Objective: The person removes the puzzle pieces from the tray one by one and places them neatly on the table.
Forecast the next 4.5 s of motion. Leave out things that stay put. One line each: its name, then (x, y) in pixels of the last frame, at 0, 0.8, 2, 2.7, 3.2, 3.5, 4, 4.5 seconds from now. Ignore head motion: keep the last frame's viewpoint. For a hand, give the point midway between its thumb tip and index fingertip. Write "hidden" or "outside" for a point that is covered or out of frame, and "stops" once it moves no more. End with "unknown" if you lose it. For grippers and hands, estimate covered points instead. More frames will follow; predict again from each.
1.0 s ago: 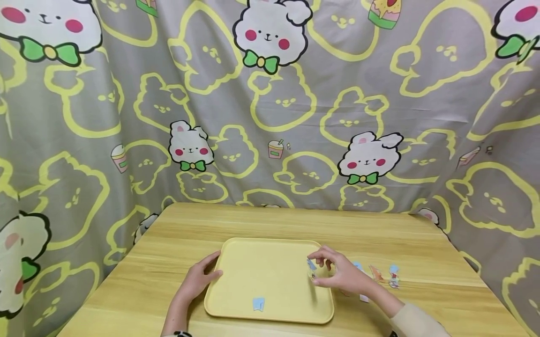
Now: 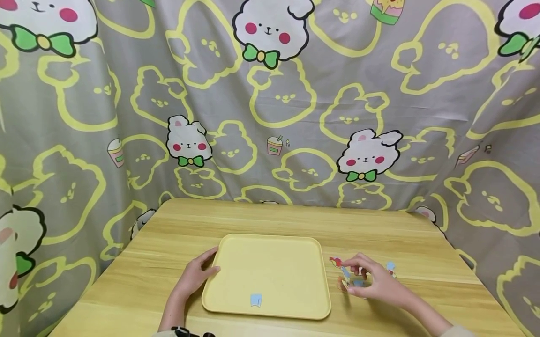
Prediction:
blue and yellow puzzle piece: (345, 276) (367, 288) (379, 293) stops
right hand: (345, 279) (367, 289) (378, 296) (378, 296) (377, 296) (370, 294) (346, 289) (312, 281)

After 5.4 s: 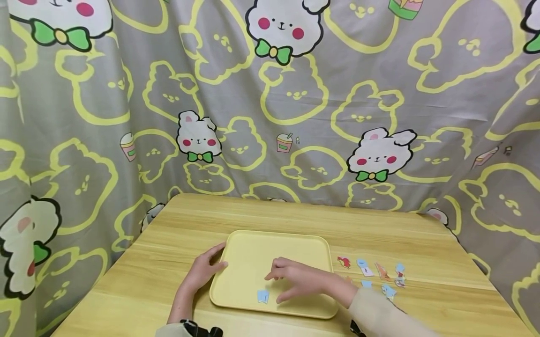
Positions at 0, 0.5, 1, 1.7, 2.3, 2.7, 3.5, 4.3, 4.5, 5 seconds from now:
light blue squarish puzzle piece: (263, 296) (263, 296) (262, 296) (264, 295) (263, 288) (263, 280) (272, 277) (287, 274) (290, 273) (301, 272)
right hand: (271, 294) (261, 302) (260, 304) (261, 304) (260, 293) (260, 285) (271, 282) (286, 278) (290, 276) (300, 276)

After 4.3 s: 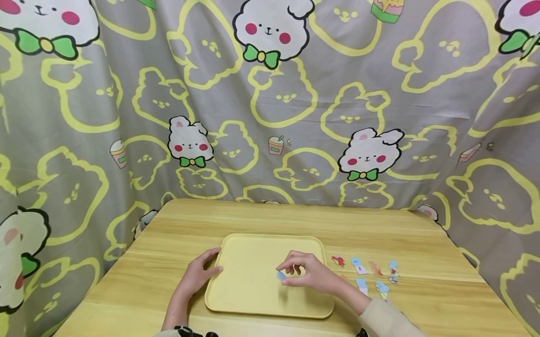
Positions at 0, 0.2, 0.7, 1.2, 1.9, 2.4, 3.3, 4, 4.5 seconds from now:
light blue squarish puzzle piece: (281, 275) (284, 274) (295, 273) (309, 270) (336, 270) (356, 273) (387, 282) (401, 286) (401, 291)
right hand: (280, 279) (284, 277) (294, 276) (309, 273) (337, 272) (356, 275) (388, 284) (402, 289) (401, 293)

